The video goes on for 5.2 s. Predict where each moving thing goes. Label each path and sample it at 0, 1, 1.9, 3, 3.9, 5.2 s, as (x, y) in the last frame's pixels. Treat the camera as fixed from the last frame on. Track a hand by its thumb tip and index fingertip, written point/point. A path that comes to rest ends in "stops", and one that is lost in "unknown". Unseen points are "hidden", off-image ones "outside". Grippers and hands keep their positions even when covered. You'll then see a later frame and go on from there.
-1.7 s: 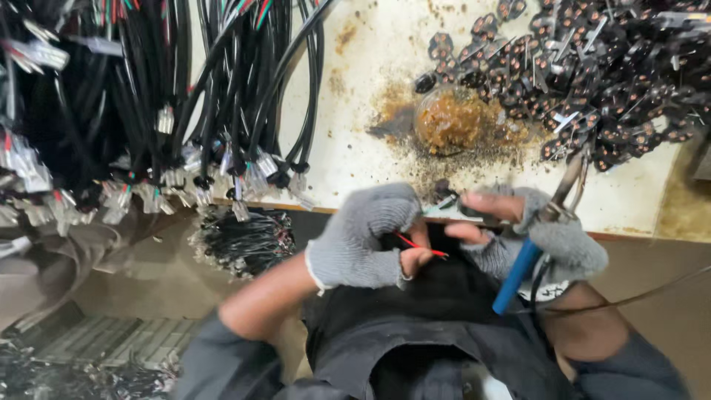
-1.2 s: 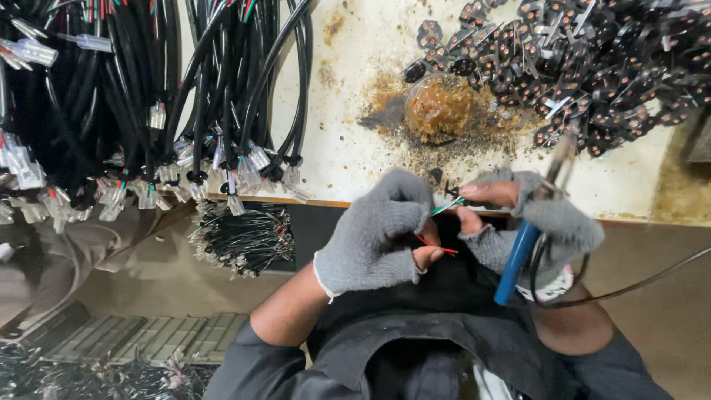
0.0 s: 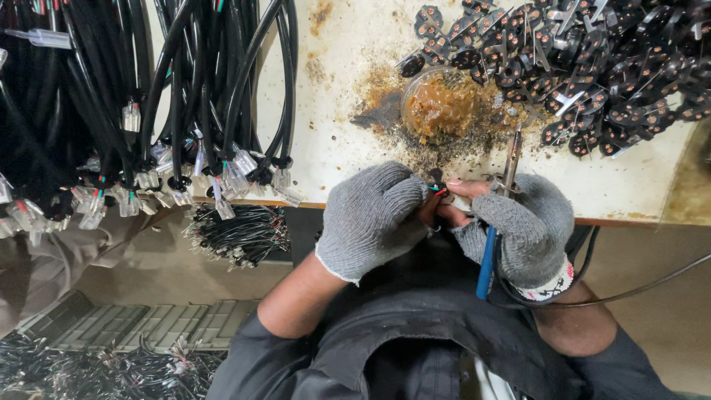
blue-handled soldering iron: (497, 218) (487, 251) (490, 249) (511, 209) (489, 211) (527, 186)
black cable with red and green wires: (425, 203) (420, 189) (433, 187) (420, 194) (421, 197) (434, 190)
round black switch part with metal tab: (441, 191) (432, 177) (444, 175) (434, 184) (432, 187) (446, 186)
left hand: (428, 212)/(420, 203) (427, 201)/(414, 186) (432, 193)/(421, 180) (426, 201)/(414, 194) (426, 216)/(421, 188) (439, 203)/(451, 174)
right hand: (447, 205)/(452, 183) (463, 239)/(457, 225) (464, 237)/(464, 232) (460, 211)/(460, 194) (453, 194)/(454, 183) (458, 186)/(463, 184)

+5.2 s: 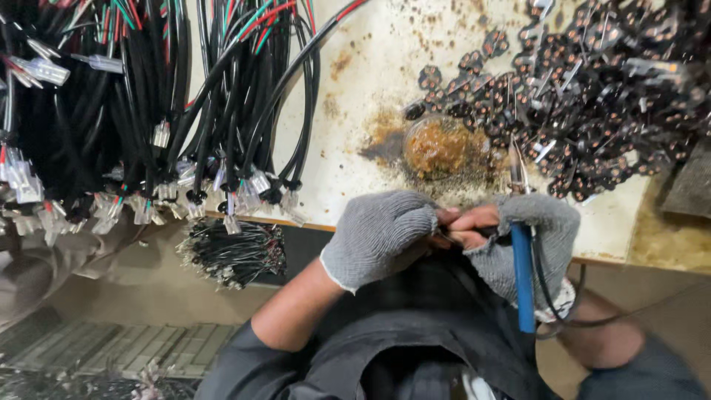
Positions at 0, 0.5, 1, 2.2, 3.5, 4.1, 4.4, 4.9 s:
blue-handled soldering iron: (521, 233) (521, 249) (538, 255) (503, 249) (508, 252) (494, 244) (500, 251) (502, 246)
round black switch part with metal tab: (443, 228) (447, 234) (449, 236) (442, 233) (443, 238) (441, 241) (440, 248) (441, 229)
left hand: (436, 244)/(449, 217) (436, 243)/(432, 225) (427, 240)/(426, 234) (414, 254)/(437, 228) (415, 263)/(434, 235) (423, 252)/(432, 237) (427, 262)/(430, 241) (426, 247)/(438, 221)
right hand: (454, 228)/(459, 226) (462, 242)/(519, 232) (464, 243)/(475, 227) (452, 232)/(451, 220) (451, 238)/(455, 226) (449, 235)/(450, 229) (448, 247)/(457, 238) (449, 232)/(458, 221)

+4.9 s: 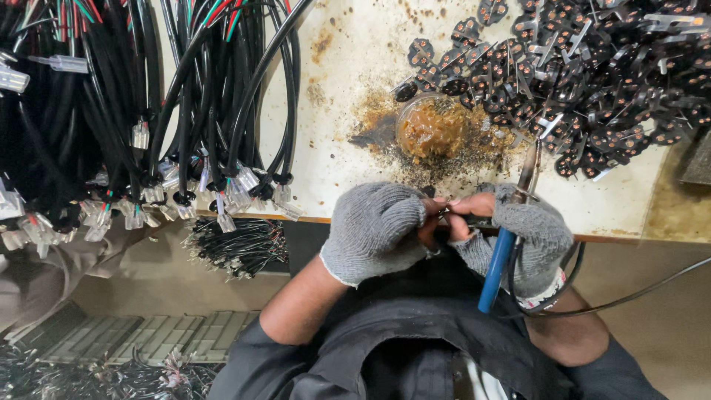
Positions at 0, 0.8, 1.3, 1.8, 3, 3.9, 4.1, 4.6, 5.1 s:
blue-handled soldering iron: (509, 228) (495, 219) (508, 220) (514, 214) (505, 219) (513, 227) (516, 231) (509, 228) (500, 225)
left hand: (428, 233)/(439, 205) (429, 244)/(431, 213) (430, 232)/(440, 203) (434, 235)/(447, 203) (431, 245)/(440, 206) (442, 243)/(440, 212) (442, 240)/(441, 213) (430, 222)/(429, 202) (428, 233)/(438, 207)
right hand: (452, 215)/(461, 203) (453, 215)/(449, 196) (450, 209)/(453, 197) (456, 212)/(462, 196) (456, 208)/(458, 199) (458, 224)/(468, 211) (457, 223)/(469, 213) (457, 220)/(467, 207) (469, 217)/(467, 201)

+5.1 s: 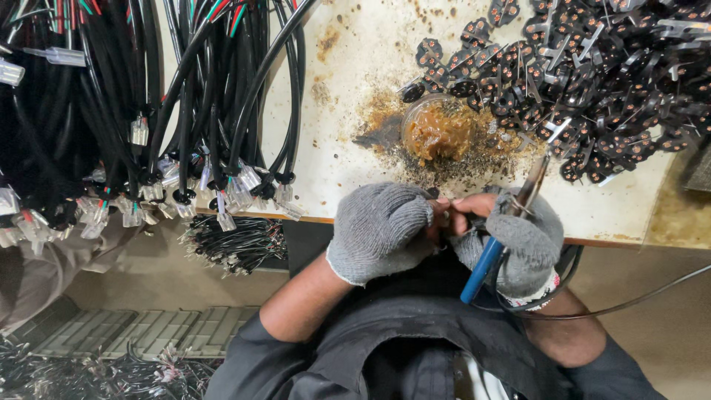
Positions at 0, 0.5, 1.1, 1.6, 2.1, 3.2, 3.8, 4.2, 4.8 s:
blue-handled soldering iron: (503, 228) (496, 222) (550, 227) (566, 224) (631, 185) (492, 213) (482, 237) (555, 260) (530, 246)
black cable with red and green wires: (429, 221) (431, 222) (417, 220) (411, 221) (414, 247) hidden hidden hidden hidden
round black switch part with metal tab: (447, 218) (447, 218) (436, 207) (428, 213) hidden hidden hidden hidden hidden
black cable with red and green wires: (250, 87) (250, 87) (250, 87) (250, 87) (250, 87) (250, 87) (245, 88) (393, 260) (416, 234)
left hand: (430, 235)/(442, 208) (436, 242)/(431, 217) (417, 218)/(435, 199) (430, 230)/(427, 208) (437, 260)/(430, 228) (439, 243)/(432, 224) (249, 104)/(234, 92) (405, 285)/(405, 254) (429, 242)/(430, 233)
right hand: (472, 219)/(470, 203) (502, 203)/(467, 204) (484, 212)/(488, 192) (494, 191)/(511, 174) (556, 163)/(627, 158) (465, 201)/(465, 194) (455, 219)/(453, 205) (524, 230)/(495, 231) (458, 242)/(453, 226)

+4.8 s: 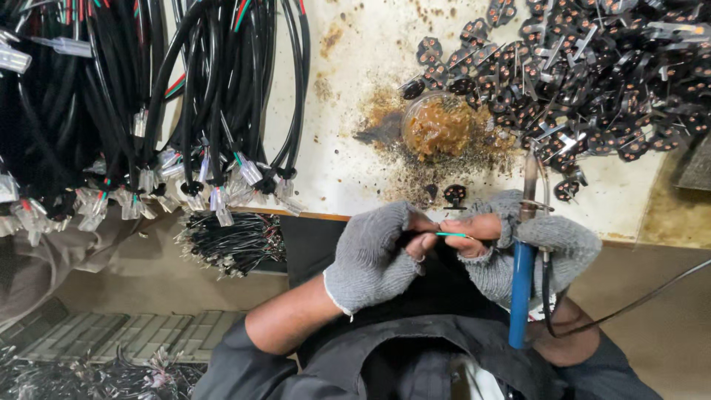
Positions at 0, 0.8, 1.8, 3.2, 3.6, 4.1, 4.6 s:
blue-handled soldering iron: (526, 247) (516, 234) (537, 228) (496, 270) (488, 276) (477, 273) (493, 275)
black cable with red and green wires: (413, 233) (417, 245) (360, 172) (410, 224) (416, 225) stops
left hand: (427, 240)/(427, 232) (428, 245)/(432, 229) (390, 170)/(379, 174) (416, 234)/(417, 211) (427, 233)/(419, 211) (424, 237)/(419, 210) (426, 228)/(415, 208)
right hand: (455, 242)/(450, 226) (456, 239)/(463, 218) (471, 205)/(481, 206) (465, 268)/(479, 239) (464, 266)/(466, 254) (456, 270)/(459, 263) (470, 271)/(469, 250)

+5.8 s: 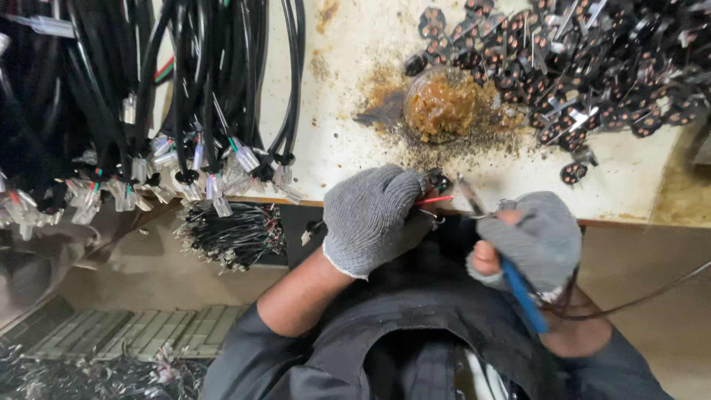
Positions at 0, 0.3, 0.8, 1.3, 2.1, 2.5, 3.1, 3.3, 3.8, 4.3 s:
blue-handled soldering iron: (502, 258) (508, 250) (500, 251) (524, 211) (498, 219) (518, 230) (524, 251) (544, 231) (540, 234) (537, 237)
black cable with red and green wires: (414, 206) (416, 206) (419, 205) (418, 206) (399, 218) (418, 226) (419, 239) (372, 183) (359, 133) (407, 232)
round black switch part with metal tab: (438, 180) (438, 180) (438, 180) (437, 182) (428, 174) (434, 180) (433, 181) (380, 117) (375, 70) (453, 207)
left hand: (426, 217)/(421, 194) (426, 216)/(419, 195) (428, 219)/(419, 194) (427, 217)/(421, 193) (417, 227)/(409, 215) (420, 243)/(418, 230) (440, 241)/(423, 239) (401, 180)/(384, 183) (394, 129)/(380, 127) (430, 259)/(420, 250)
right hand: (468, 229)/(478, 226) (474, 229)/(483, 210) (469, 231)/(477, 213) (480, 207)/(507, 171) (438, 225)/(441, 211) (447, 228)/(455, 226) (457, 240)/(460, 233) (470, 220)/(478, 213) (468, 217)/(476, 207) (453, 232)/(468, 201)

